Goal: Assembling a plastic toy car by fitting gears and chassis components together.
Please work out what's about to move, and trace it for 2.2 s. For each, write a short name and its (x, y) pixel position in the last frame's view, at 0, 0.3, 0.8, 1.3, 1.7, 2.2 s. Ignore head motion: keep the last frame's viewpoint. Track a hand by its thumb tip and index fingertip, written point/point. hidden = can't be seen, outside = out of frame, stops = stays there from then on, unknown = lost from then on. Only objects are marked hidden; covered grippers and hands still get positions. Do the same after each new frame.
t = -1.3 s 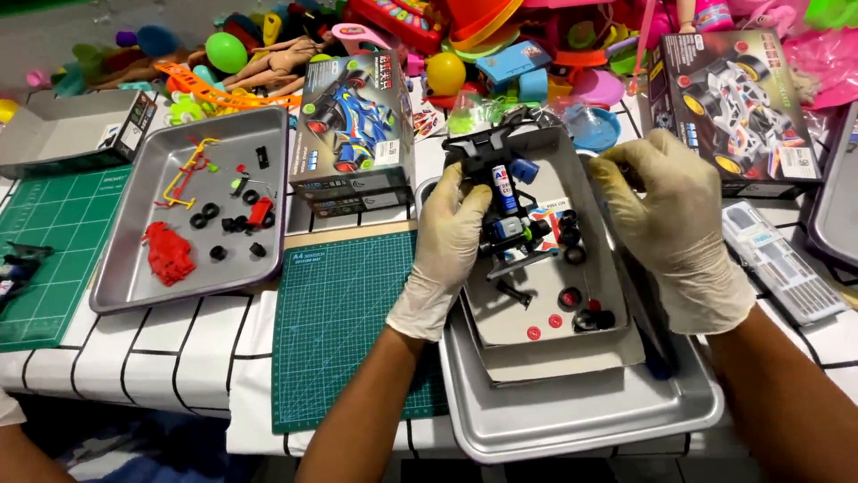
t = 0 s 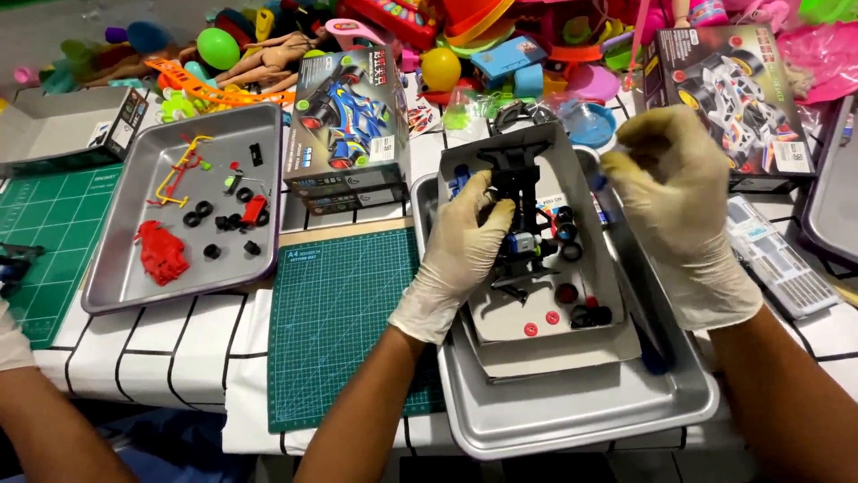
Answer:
black toy car chassis: (515, 212) (514, 213) (486, 186) (464, 169) stops
black toy wheel with red hub: (566, 293) (566, 293) (566, 293) (564, 279) (562, 269) (565, 265)
left hand: (507, 202)/(507, 184) (505, 200)/(500, 171) (467, 177)/(455, 156) (476, 198)/(451, 140) (477, 188)/(426, 145) (479, 185)/(422, 142)
right hand: (600, 160)/(617, 140) (593, 179)/(598, 172) (554, 251)/(544, 219) (552, 300)/(554, 264) (551, 260)/(545, 242) (568, 220)/(551, 200)

